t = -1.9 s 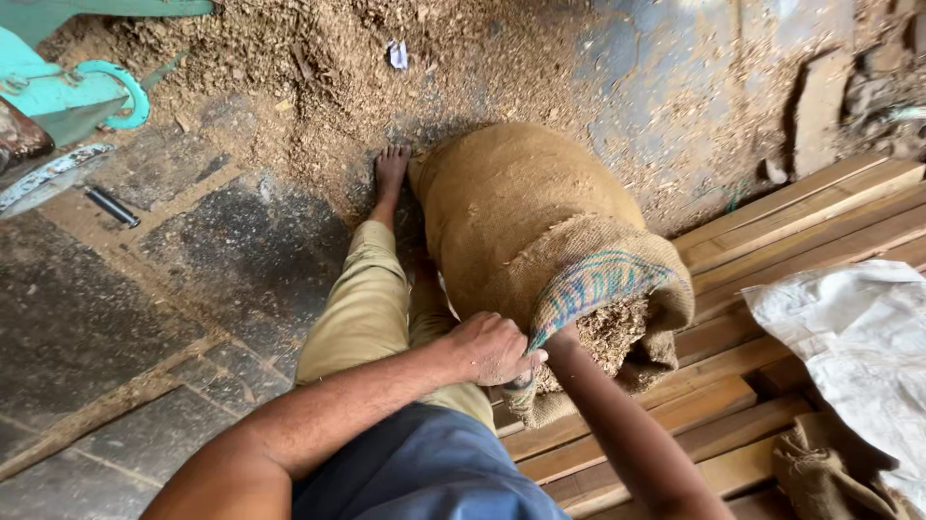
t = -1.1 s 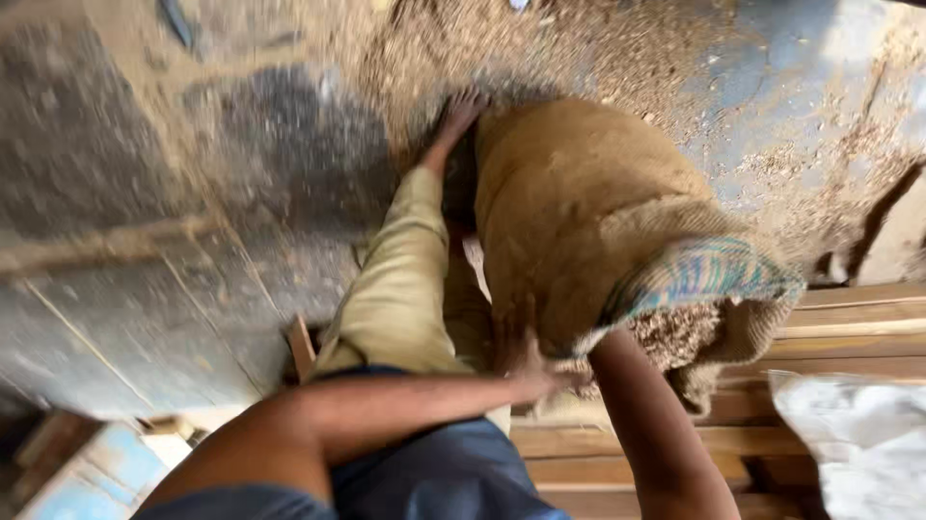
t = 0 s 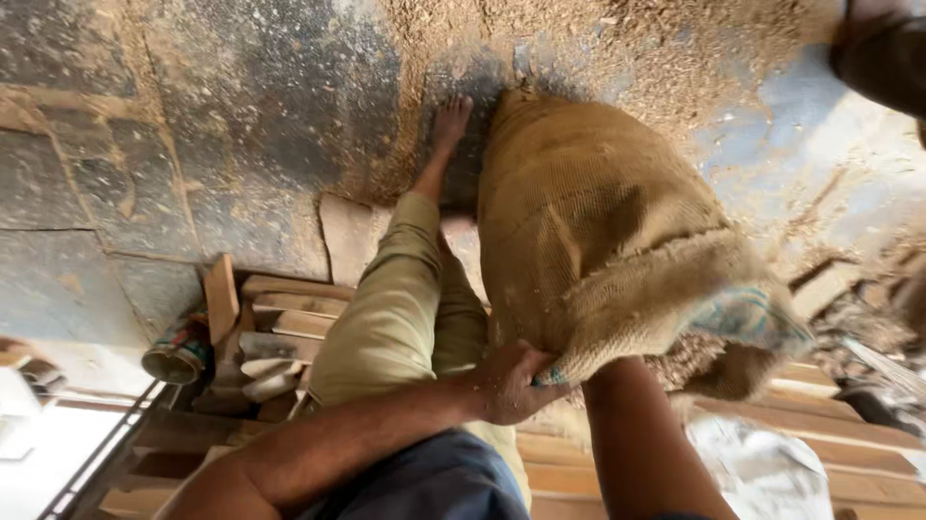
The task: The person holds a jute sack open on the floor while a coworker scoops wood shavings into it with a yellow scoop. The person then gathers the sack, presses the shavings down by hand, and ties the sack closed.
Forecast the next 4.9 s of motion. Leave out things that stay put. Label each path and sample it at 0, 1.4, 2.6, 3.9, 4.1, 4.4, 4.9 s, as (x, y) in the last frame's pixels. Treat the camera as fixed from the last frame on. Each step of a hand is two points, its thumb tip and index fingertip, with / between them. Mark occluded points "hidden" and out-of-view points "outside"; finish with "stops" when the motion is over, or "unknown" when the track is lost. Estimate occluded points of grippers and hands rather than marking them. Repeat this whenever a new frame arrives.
jute sack of wood shavings: (622, 253) (600, 258) (556, 269) (554, 275) (577, 285) (619, 308) (626, 322)
left hand: (575, 397)/(565, 388) (592, 334)/(580, 308) (638, 344)/(633, 343) (589, 401)/(572, 346) (642, 351)/(657, 307) (606, 261)/(603, 244) (596, 251)/(575, 245)
right hand: (543, 295)/(547, 271) (583, 320)/(588, 290) (558, 331)/(559, 296) (568, 324)/(589, 289) (549, 307)/(584, 281) (528, 226)/(566, 197) (626, 226)/(646, 247)

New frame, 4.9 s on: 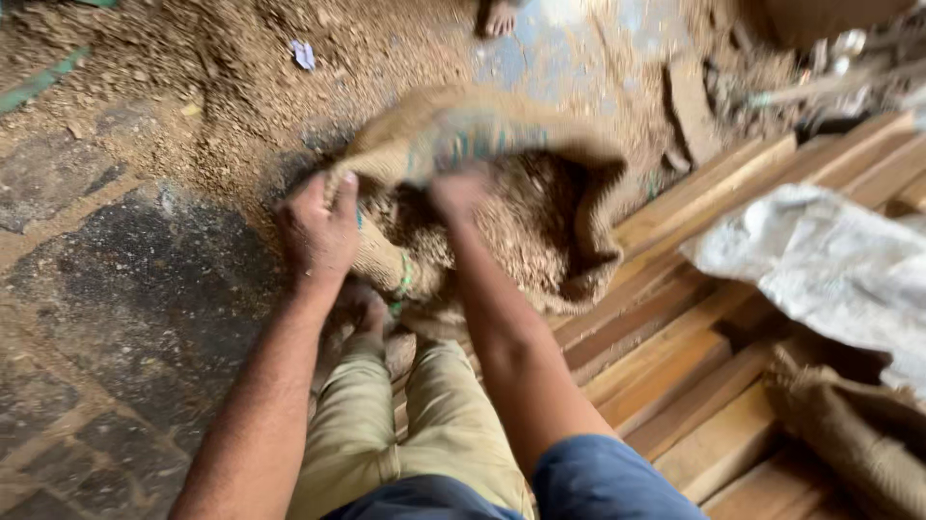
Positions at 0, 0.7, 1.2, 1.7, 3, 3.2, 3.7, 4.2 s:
jute sack of wood shavings: (477, 209) (465, 228) (454, 276) (466, 271) (489, 210) (496, 208) (489, 201) (488, 207)
left hand: (346, 169)/(342, 182) (315, 142)/(307, 151) (347, 151)/(325, 153) (322, 147)/(307, 154) (376, 101)/(375, 96) (369, 82)/(385, 85) (384, 56)/(393, 62) (396, 144)/(403, 145)
right hand: (422, 154)/(461, 157) (545, 293)/(599, 308) (583, 328)/(586, 318) (615, 322)/(612, 318) (584, 309)/(580, 309) (585, 313)/(587, 298) (587, 321)/(583, 314) (512, 225)/(548, 207)

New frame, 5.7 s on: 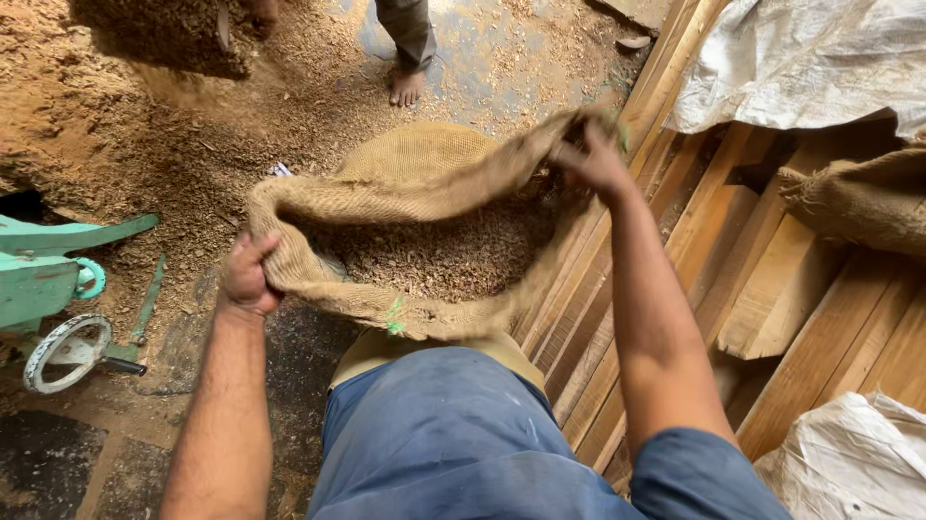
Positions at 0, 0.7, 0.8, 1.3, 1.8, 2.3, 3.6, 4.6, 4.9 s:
jute sack of wood shavings: (427, 231) (428, 214) (428, 214) (440, 225) (450, 254) (448, 278) (447, 239) (453, 253) (449, 265)
left hand: (274, 224)/(285, 202) (263, 175)/(289, 173) (254, 180)/(280, 177) (270, 159)/(290, 165) (278, 162)/(301, 166) (288, 175)/(290, 182) (319, 278)/(302, 267) (408, 331)/(404, 358) (389, 335)/(403, 359)
right hand: (558, 159)/(594, 125) (410, 283)/(420, 267) (463, 292)/(480, 278) (570, 291)/(577, 297) (592, 311)/(597, 305) (595, 320)/(601, 314) (590, 302)/(599, 301) (608, 329)/(598, 305) (585, 347)/(568, 330)

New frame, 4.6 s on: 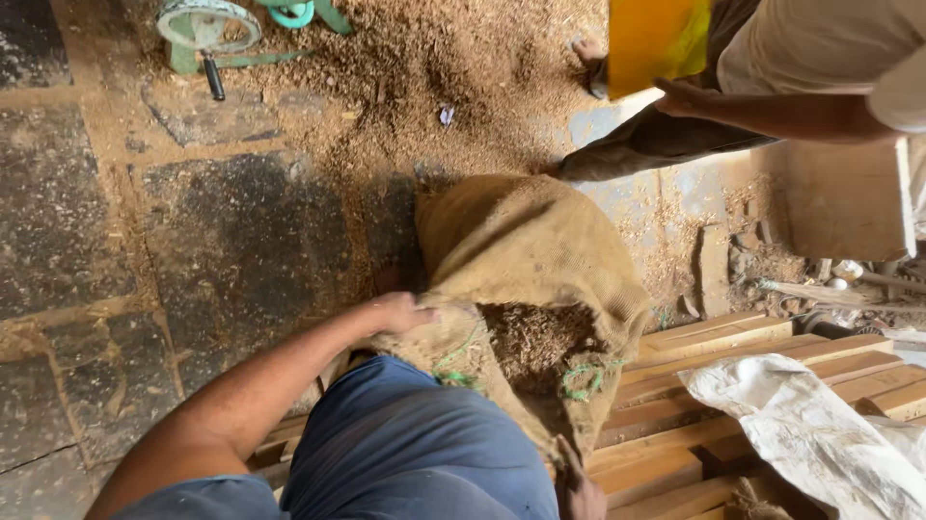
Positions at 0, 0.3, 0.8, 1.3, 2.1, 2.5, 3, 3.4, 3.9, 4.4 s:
jute sack of wood shavings: (521, 303) (523, 309) (506, 352) (491, 298) (496, 319) (497, 306) (497, 310) (515, 284) (503, 290) (510, 300)
left hand: (442, 314)/(406, 326) (434, 302)/(417, 328) (420, 321)/(410, 336) (403, 231)/(400, 254) (441, 323)/(403, 359) (447, 303)/(407, 337) (437, 273)/(412, 275) (465, 194)/(461, 207) (439, 229)/(445, 206) (445, 203)/(449, 207)
right hand: (555, 466)/(561, 443) (533, 461)/(534, 438) (575, 479)/(574, 460) (573, 485)/(576, 468) (481, 358)/(521, 333) (461, 281)/(472, 296) (554, 294)/(549, 305) (595, 264)/(614, 233) (468, 303)/(470, 259) (556, 410)/(548, 370)

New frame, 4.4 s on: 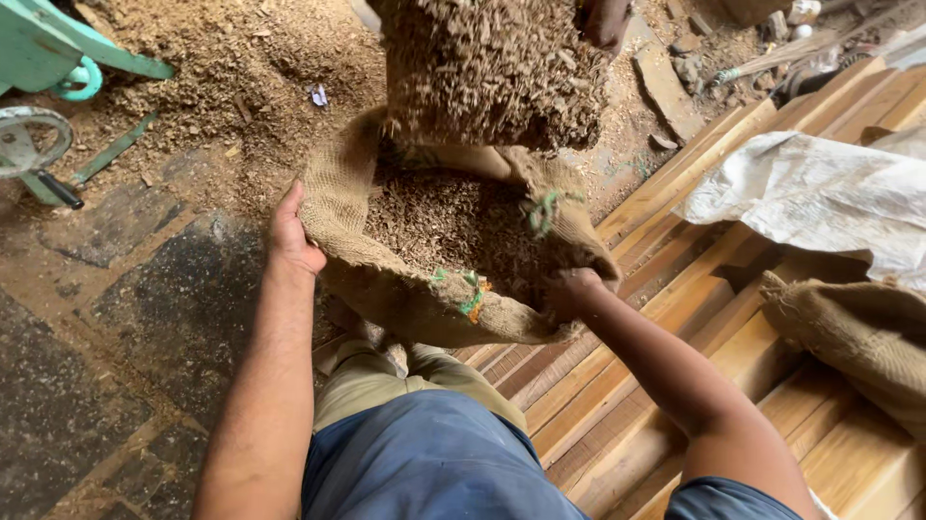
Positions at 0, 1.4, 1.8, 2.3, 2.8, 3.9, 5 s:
jute sack of wood shavings: (441, 231) (461, 251) (479, 251) (460, 247) (460, 248) (461, 234) (468, 254)
left hand: (299, 175)/(322, 178) (321, 178)/(329, 185) (348, 228)/(362, 226) (366, 291)/(355, 303) (351, 254)/(352, 271) (368, 288)/(361, 278) (336, 253)/(339, 236)
right hand: (553, 306)/(529, 275) (582, 336)/(609, 315) (650, 318)/(656, 315) (512, 304)/(536, 311) (521, 323)/(526, 323) (525, 283)/(515, 289) (573, 348)/(572, 331)

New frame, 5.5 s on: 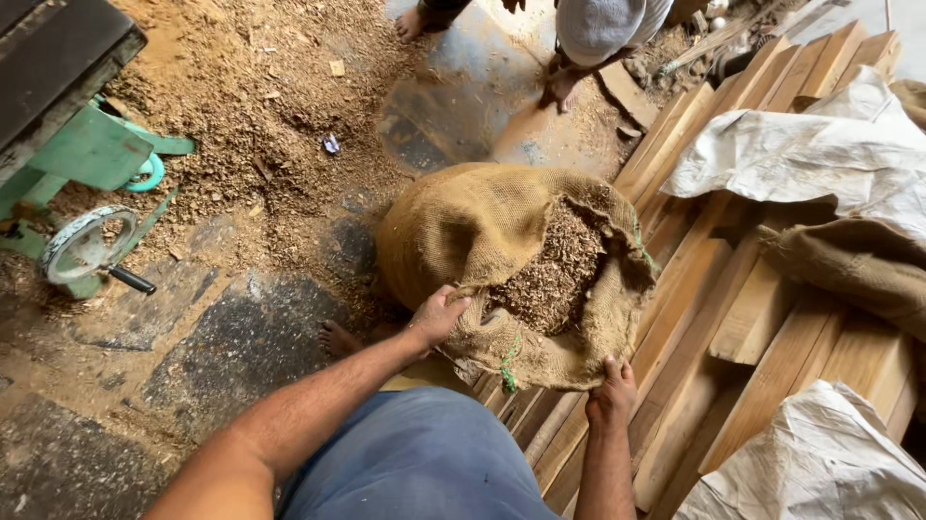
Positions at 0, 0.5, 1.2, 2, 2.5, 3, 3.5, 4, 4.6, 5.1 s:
jute sack of wood shavings: (518, 274) (514, 255) (519, 264) (520, 268) (521, 265) (510, 255) (507, 242) (510, 246) (513, 244) (509, 253)
left hand: (469, 297)/(467, 293) (458, 287)/(439, 256) (36, 112)/(52, 122) (75, 156)/(83, 156) (75, 162)/(78, 160) (89, 155)/(87, 143) (71, 147)/(50, 121) (80, 148)/(56, 127) (65, 148)/(36, 124) (52, 147)/(30, 130)
right hand: (610, 357)/(617, 350) (540, 338)/(533, 337) (575, 398)/(596, 397) (558, 397)/(575, 392) (551, 389)/(565, 383) (529, 346)/(537, 344) (484, 329)/(486, 331) (493, 315)/(498, 317) (500, 305)/(505, 307) (507, 329)/(512, 328)

